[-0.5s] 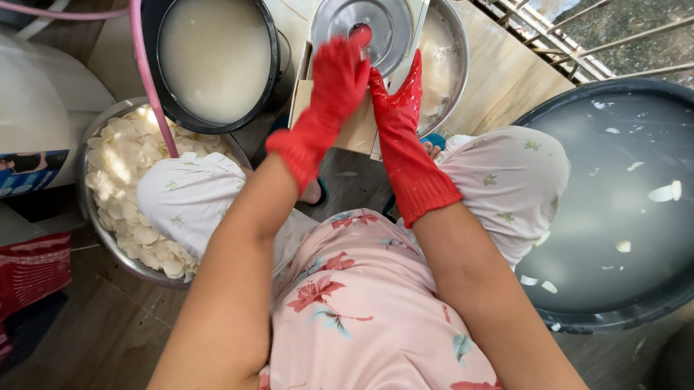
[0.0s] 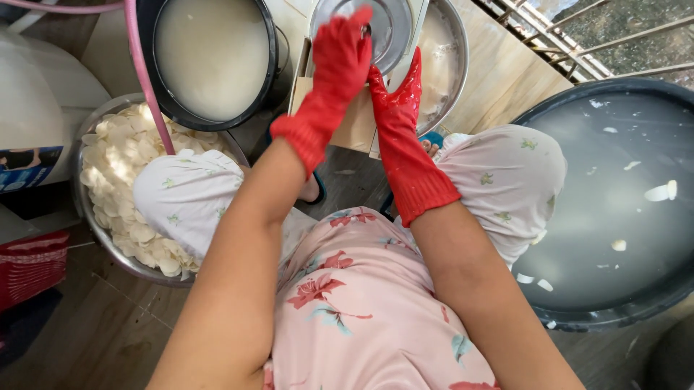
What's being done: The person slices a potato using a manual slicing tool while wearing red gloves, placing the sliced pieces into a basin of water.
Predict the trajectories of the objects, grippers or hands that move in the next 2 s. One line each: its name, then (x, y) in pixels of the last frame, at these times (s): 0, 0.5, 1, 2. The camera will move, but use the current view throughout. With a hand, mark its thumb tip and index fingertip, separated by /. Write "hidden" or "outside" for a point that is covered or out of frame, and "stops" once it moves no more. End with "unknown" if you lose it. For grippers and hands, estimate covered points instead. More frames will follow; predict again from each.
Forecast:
left hand: (367, 38)/(366, 12) (366, 14)/(358, 1) (365, 14)/outside (372, 47)/(348, 15)

